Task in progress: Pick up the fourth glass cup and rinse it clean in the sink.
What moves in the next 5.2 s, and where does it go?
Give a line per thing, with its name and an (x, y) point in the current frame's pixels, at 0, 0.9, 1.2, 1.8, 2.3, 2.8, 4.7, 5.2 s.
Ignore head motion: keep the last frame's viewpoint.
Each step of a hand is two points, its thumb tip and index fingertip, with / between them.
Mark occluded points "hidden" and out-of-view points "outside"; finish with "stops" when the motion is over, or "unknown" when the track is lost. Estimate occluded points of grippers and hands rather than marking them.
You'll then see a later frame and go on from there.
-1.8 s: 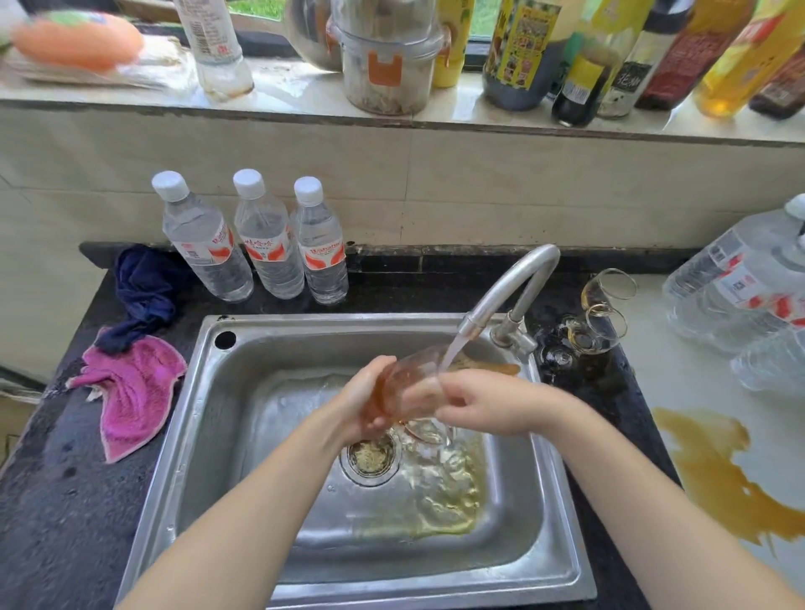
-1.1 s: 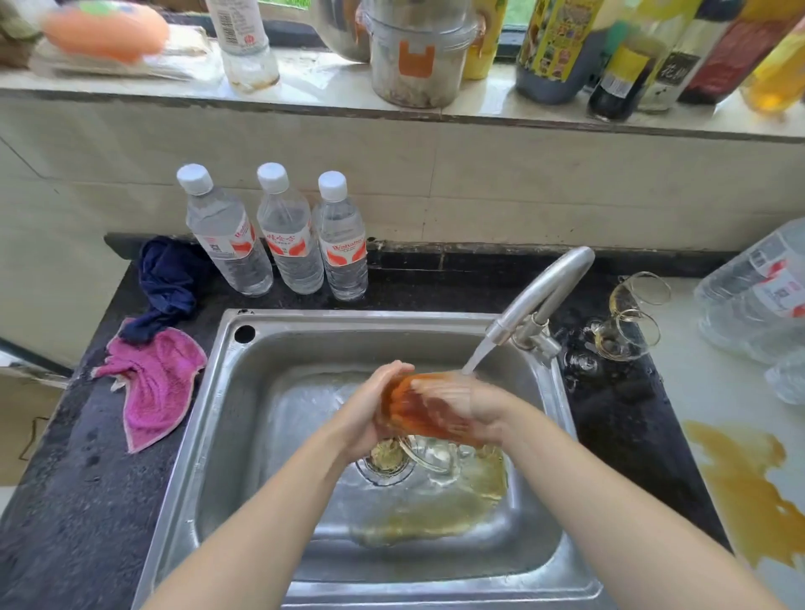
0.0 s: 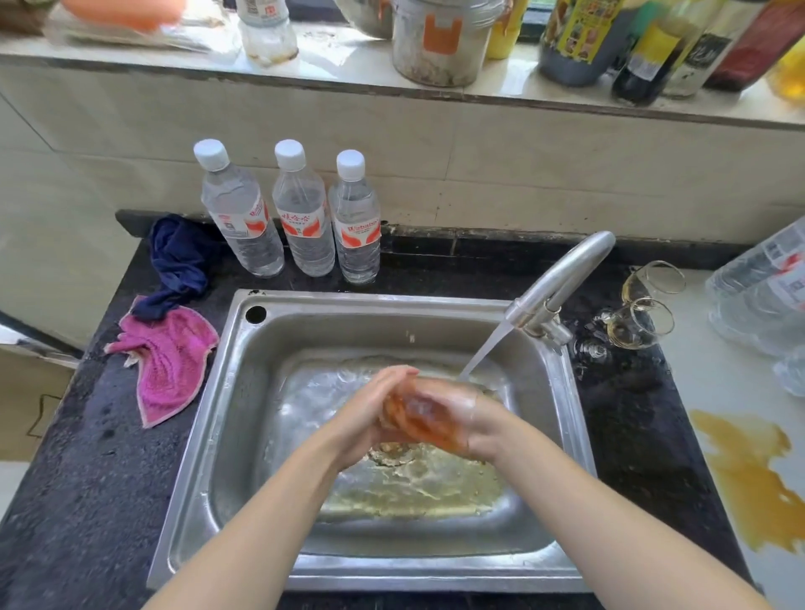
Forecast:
ribbed clear glass mug: (430, 415) (437, 373) (441, 367) (456, 355) (448, 368) (451, 361) (455, 362) (448, 375)
left hand: (409, 368)/(424, 375) (409, 362)/(429, 370) (413, 348)/(432, 366) (409, 331)/(429, 347) (424, 343)/(438, 364) (431, 341)/(442, 349) (431, 316)/(446, 338) (434, 335)/(446, 360)
right hand: (387, 404)/(377, 403) (451, 368)/(447, 369) (466, 377)/(454, 380) (466, 341)/(455, 347) (471, 380)/(460, 382) (470, 340)/(454, 345) (420, 345)/(409, 346) (417, 360)/(409, 358)

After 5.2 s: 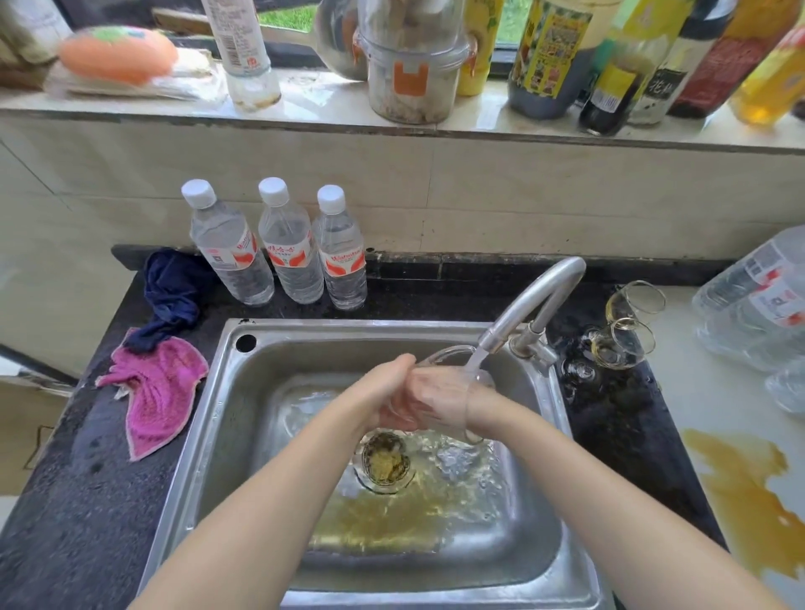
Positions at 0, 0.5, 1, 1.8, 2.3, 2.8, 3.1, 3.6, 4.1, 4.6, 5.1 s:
ribbed clear glass mug: (433, 400) (436, 383) (433, 393) (464, 381) (459, 360) (464, 378) (460, 357) (481, 384) (475, 382) (464, 383) (464, 366)
left hand: (418, 360)/(430, 385) (410, 341)/(431, 360) (441, 341)/(430, 336) (449, 332)/(463, 363) (445, 321)/(456, 357) (460, 338)/(463, 376) (444, 327)/(454, 356) (494, 344)/(479, 319) (453, 350)/(466, 371) (427, 330)/(442, 368) (442, 345)/(447, 378)
right hand: (402, 386)/(393, 385) (400, 381)/(393, 378) (479, 377)/(474, 365) (478, 369)/(495, 346) (454, 356)/(465, 347) (470, 342)/(457, 357) (455, 345)/(445, 351) (495, 339)/(461, 345) (486, 351)/(462, 360) (461, 364)/(483, 357) (450, 367)/(475, 342)

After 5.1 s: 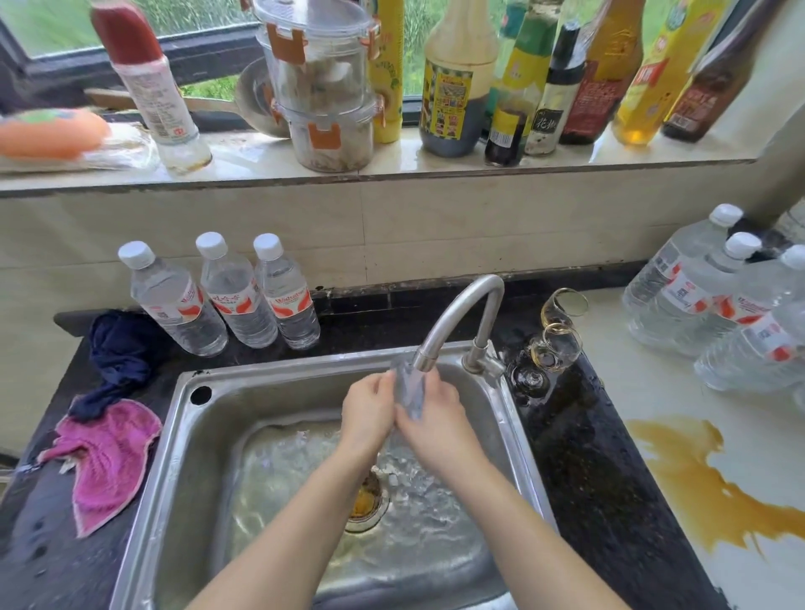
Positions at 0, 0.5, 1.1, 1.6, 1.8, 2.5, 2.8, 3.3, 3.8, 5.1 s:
ribbed clear glass mug: (410, 387) (413, 393) (397, 400) (397, 397) (403, 399) (401, 390) (392, 377) (394, 400) (401, 392) (400, 402)
left hand: (388, 370)/(393, 401) (386, 354)/(390, 385) (404, 356)/(410, 378) (388, 357)/(405, 363) (394, 356)/(412, 367) (410, 360)/(384, 354) (399, 348)/(380, 353) (372, 357)/(387, 371) (420, 374)/(397, 361) (407, 379)/(380, 371)
right hand: (396, 390)/(421, 364) (429, 371)/(398, 374) (408, 393)/(398, 370) (394, 370)/(391, 369) (413, 359)/(398, 367) (407, 378)/(410, 363) (390, 386)/(394, 364) (428, 414)/(422, 379) (415, 390)/(420, 411) (423, 376)/(409, 386)

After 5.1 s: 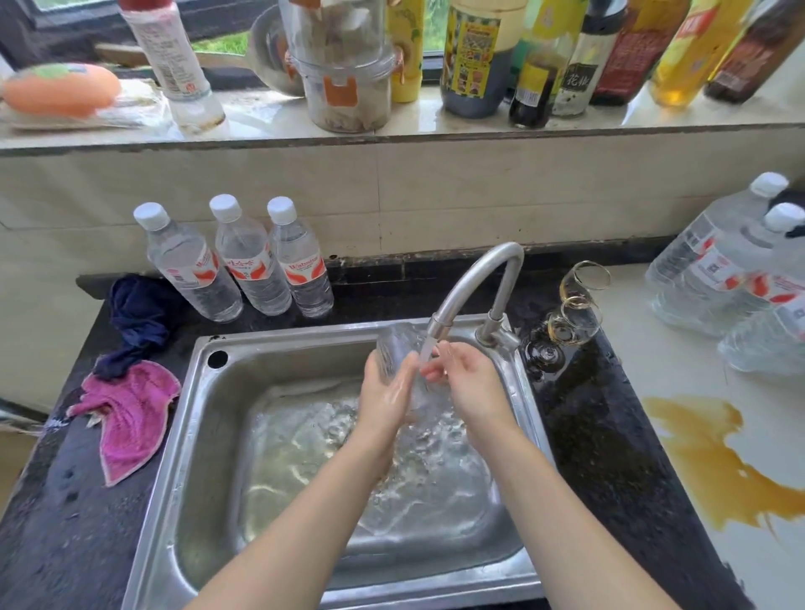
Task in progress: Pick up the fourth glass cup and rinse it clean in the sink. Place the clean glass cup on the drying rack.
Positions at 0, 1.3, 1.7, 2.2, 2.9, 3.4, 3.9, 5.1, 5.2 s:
ribbed clear glass mug: (413, 370) (394, 387) (372, 360) (428, 369) (452, 392) (507, 526) outside hidden hidden
left hand: (420, 346)/(393, 340) (405, 332)/(426, 341) (372, 355)/(374, 344) (443, 395)/(423, 332) (423, 392)/(418, 347) (416, 542)/(415, 488) outside unknown
right hand: (436, 345)/(421, 354) (417, 383)/(420, 412) (390, 325)/(402, 359) (457, 380)/(450, 403) (450, 390)/(437, 417) (513, 499)/(501, 534) outside unknown

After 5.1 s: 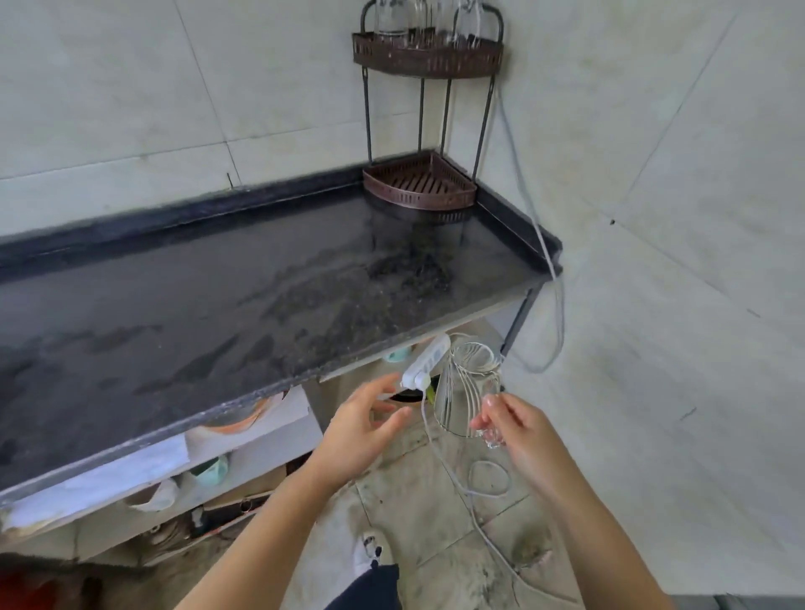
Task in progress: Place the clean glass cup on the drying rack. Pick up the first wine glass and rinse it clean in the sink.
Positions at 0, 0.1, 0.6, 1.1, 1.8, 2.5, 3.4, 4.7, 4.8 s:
ribbed clear glass mug: (468, 390) (458, 332) (454, 165) (435, 136) (428, 140) (426, 118) hidden hidden hidden
left hand: (407, 404)/(405, 371) (401, 359)/(399, 331) (405, 215)/(400, 199) (421, 185)/(416, 175) (418, 200)/(417, 191) (327, 257)/(308, 237) outside unknown
right hand: (486, 394)/(475, 421) (475, 348)/(464, 373) (465, 186)/(459, 208) (440, 153)/(436, 164) (433, 151)/(431, 167) (358, 221)/(348, 212) outside unknown

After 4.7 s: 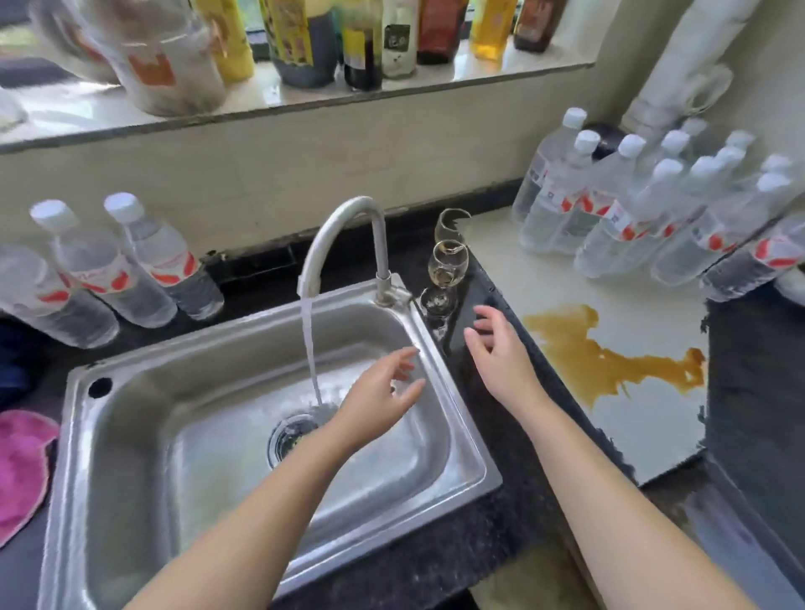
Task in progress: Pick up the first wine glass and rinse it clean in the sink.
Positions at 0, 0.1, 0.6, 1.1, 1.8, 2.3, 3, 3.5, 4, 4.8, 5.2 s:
small stemmed wine glass: (445, 273) (445, 273) (451, 272) (313, 344) (313, 348) (297, 353) (297, 358) (312, 332) (302, 360) (312, 342) (299, 349)
left hand: (421, 376)/(417, 345) (427, 357)/(425, 329) (426, 334)/(419, 317) (288, 313)/(314, 333) (290, 317)/(318, 339) (279, 313)/(306, 345) (289, 314)/(311, 347) (298, 301)/(316, 320) (291, 317)/(310, 362) (296, 308)/(316, 324) (284, 309)/(310, 345)
right hand: (468, 327)/(472, 305) (462, 294)/(468, 269) (457, 276)/(461, 281) (298, 319)/(298, 337) (297, 321)/(299, 344) (294, 353)/(272, 360) (297, 358)/(280, 364) (302, 310)/(292, 319) (302, 359)/(288, 368) (299, 322)/(293, 330) (294, 345)/(278, 348)

